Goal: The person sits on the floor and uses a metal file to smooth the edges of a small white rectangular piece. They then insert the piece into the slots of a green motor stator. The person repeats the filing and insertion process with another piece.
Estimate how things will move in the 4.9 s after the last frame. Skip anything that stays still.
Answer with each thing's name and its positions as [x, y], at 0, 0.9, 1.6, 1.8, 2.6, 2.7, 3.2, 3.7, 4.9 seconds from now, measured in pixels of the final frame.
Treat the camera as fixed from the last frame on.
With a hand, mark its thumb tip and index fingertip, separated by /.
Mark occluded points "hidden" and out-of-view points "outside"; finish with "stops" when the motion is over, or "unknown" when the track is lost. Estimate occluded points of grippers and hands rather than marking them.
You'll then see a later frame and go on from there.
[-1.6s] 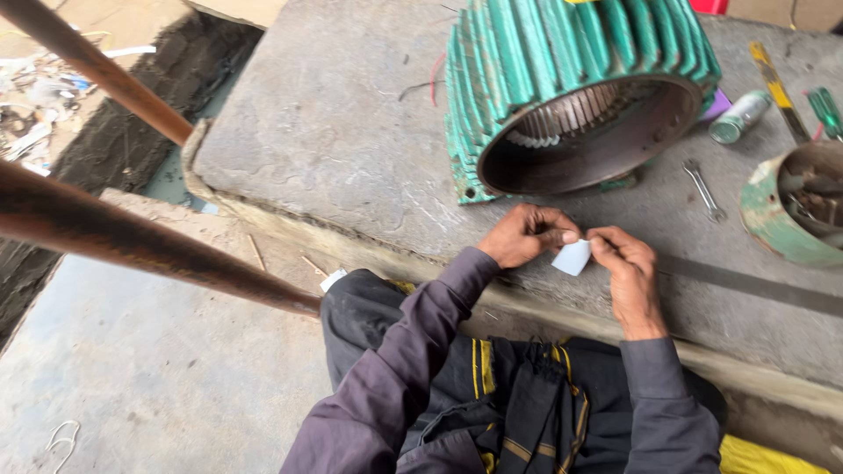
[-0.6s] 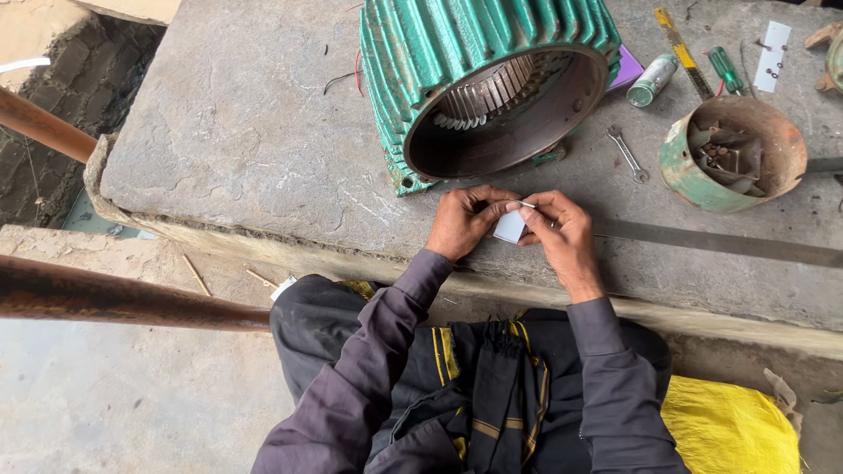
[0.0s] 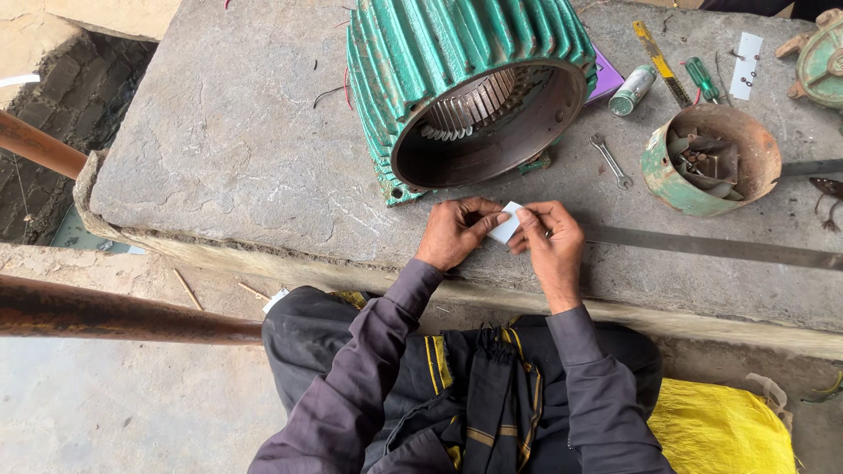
left hand: [502, 220]/[502, 209] [506, 221]/[488, 232] [502, 214]/[500, 212] [502, 215]/[498, 216] [500, 204]/[490, 208] [503, 212]/[495, 201] stops
right hand: [521, 212]/[519, 214] [516, 214]/[514, 217] [513, 216]/[519, 234] [525, 212]/[518, 226] [514, 220]/[517, 216] [514, 219]/[518, 214] [512, 226]/[507, 222] [511, 221]/[514, 214] [510, 222]/[508, 220]

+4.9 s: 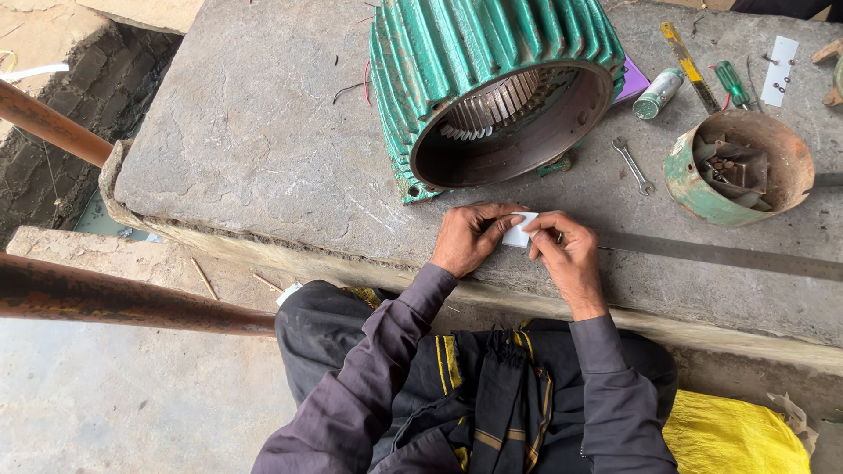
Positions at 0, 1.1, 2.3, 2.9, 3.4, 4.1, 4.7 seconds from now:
left hand: [516, 220]/[519, 208] [509, 225]/[510, 224] [517, 223]/[522, 207] [519, 219]/[520, 210] stops

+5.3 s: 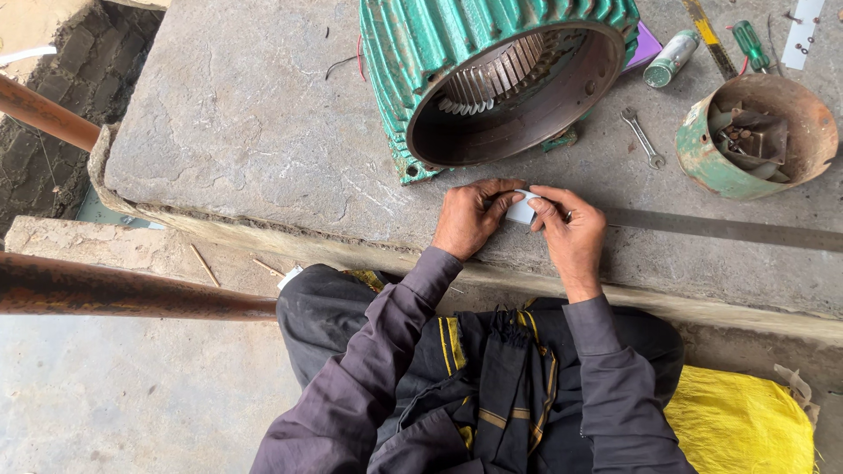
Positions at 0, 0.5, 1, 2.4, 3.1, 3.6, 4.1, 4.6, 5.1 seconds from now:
left hand: [517, 198]/[521, 182] [520, 200]/[522, 188] [519, 200]/[520, 190] [513, 199]/[519, 189] [519, 202]/[520, 192] [517, 208]/[521, 197] stops
right hand: [530, 201]/[533, 188] [531, 199]/[533, 191] [531, 197]/[531, 193] [531, 200]/[528, 196] [533, 200]/[536, 196] [533, 202]/[534, 200] [532, 203]/[533, 198] [529, 207]/[532, 199] [531, 209]/[534, 206]

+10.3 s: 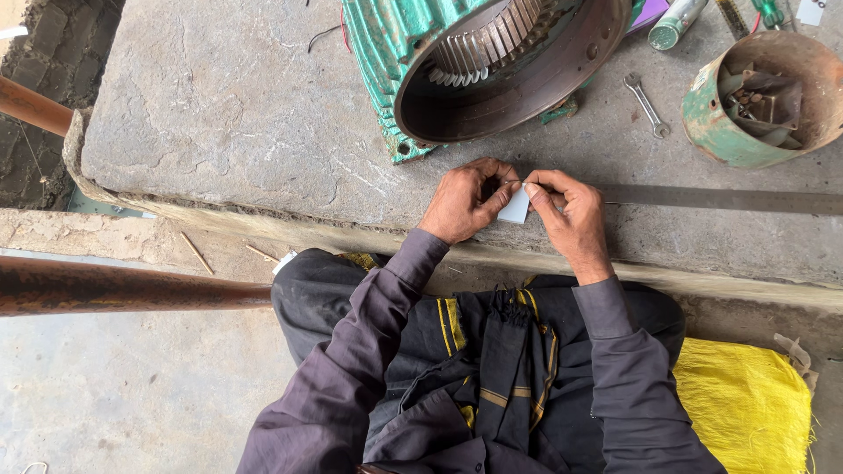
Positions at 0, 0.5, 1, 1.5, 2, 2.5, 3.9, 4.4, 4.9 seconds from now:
small white rectangular piece: [515, 204] [512, 200] [512, 204] [518, 203] [521, 203] [521, 202] [518, 211] [519, 208] [508, 226]
left hand: [514, 191]/[512, 181] [511, 185]/[510, 181] [514, 190]/[512, 182] [514, 191]/[516, 180] [515, 194]/[518, 182] [514, 190]/[517, 181] [512, 195]/[518, 186] [506, 186]/[520, 185] [510, 206]/[510, 203]
right hand: [530, 188]/[528, 183] [530, 188]/[527, 181] [527, 191]/[527, 184] [529, 188]/[531, 183] [531, 188]/[532, 182] [533, 188]/[534, 182] [533, 194]/[531, 189] [537, 194]/[534, 187] [533, 213]/[526, 206]

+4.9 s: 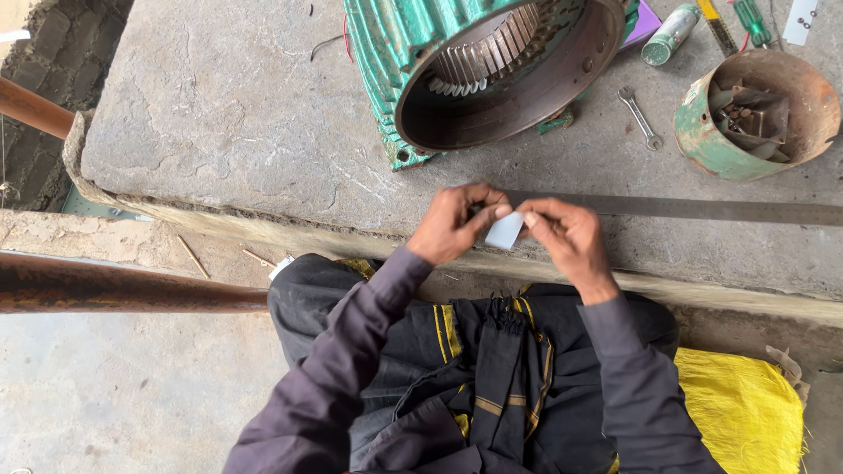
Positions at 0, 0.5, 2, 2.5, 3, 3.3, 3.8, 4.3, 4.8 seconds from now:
small white rectangular piece: [504, 230] [487, 206] [472, 186] [470, 186] [481, 212] [481, 212] [481, 212] [481, 212] [463, 213]
long flat steel ruler: [692, 209] [692, 209] [689, 212] [691, 210] [704, 227] [704, 227] [704, 227] [704, 227] [691, 216]
left hand: [506, 211]/[507, 208] [482, 221]/[482, 204] [526, 265]/[499, 211] [525, 263]/[501, 210] [514, 260]/[486, 209] [521, 269]/[501, 222] [519, 268]/[494, 219] [530, 262]/[508, 212] [502, 264]/[479, 214]
right hand: [529, 219]/[522, 212] [532, 210]/[535, 182] [506, 198]/[506, 187] [511, 185]/[511, 174] [458, 426]/[443, 394] outside/[424, 447] unknown

